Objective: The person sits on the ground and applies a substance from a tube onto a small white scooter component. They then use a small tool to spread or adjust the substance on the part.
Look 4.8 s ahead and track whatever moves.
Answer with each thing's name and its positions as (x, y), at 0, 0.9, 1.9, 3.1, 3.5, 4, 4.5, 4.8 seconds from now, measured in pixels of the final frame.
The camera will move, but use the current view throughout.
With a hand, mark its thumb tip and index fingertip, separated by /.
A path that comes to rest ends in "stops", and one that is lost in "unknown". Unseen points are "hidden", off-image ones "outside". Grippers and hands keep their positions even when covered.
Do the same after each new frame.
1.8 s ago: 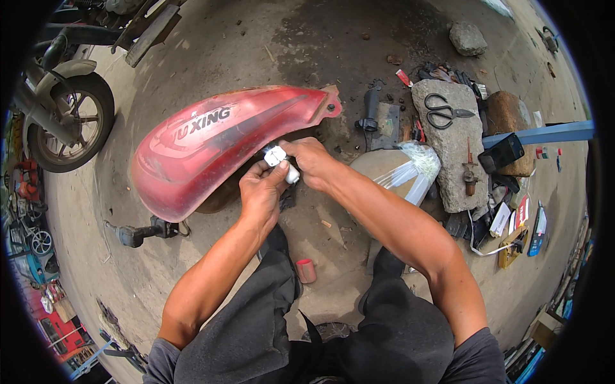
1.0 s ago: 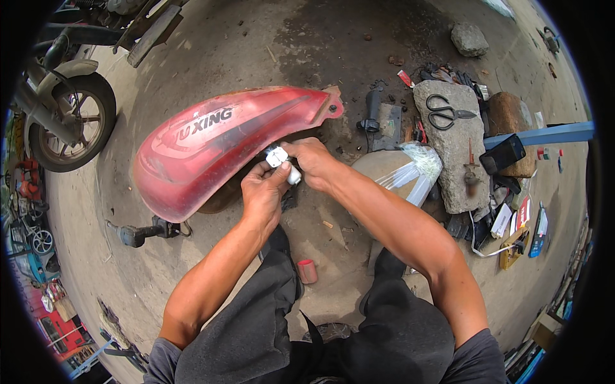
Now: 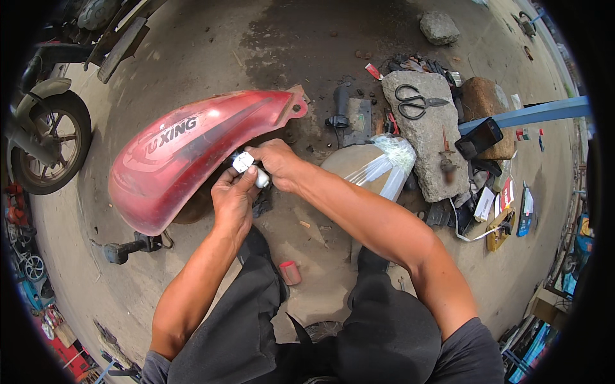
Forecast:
right hand: (245, 147)/(243, 157) (242, 147)/(240, 157) (370, 152)/(364, 158) (474, 148)/(486, 153) (484, 138)/(483, 152) (483, 152)/(480, 163) (476, 161)/(473, 173) (474, 164)/(472, 172)

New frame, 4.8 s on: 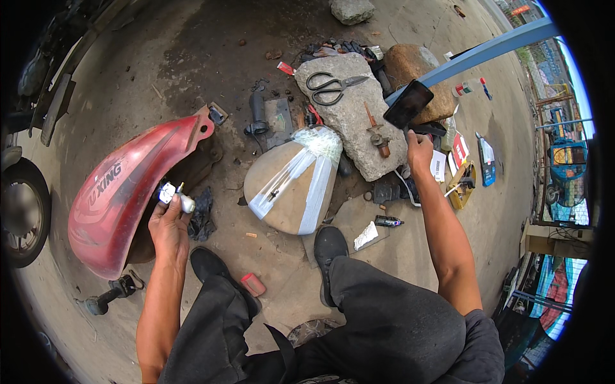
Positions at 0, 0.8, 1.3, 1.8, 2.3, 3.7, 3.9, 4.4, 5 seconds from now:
right hand: (411, 131)/(412, 139) (405, 134)/(407, 139) (407, 133)/(409, 136) (378, 139)/(379, 142) (332, 152)/(335, 152) (312, 171)/(314, 169) (311, 172)/(313, 169) stops

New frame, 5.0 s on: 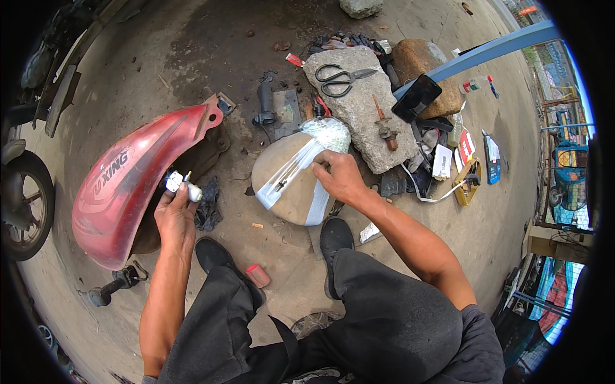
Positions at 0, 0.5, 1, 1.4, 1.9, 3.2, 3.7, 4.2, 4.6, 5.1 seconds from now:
small dark metal fitting: (281, 184) (281, 184) (281, 184) (279, 185) (274, 180) (192, 207) (194, 203) (193, 201) stops
right hand: (316, 166)/(319, 164) (318, 166)/(320, 165) (299, 185)/(294, 176) (294, 184)/(289, 179) (288, 181)/(287, 175) (208, 205)/(206, 203) (201, 203)/(199, 206) (199, 205)/(195, 208) stops

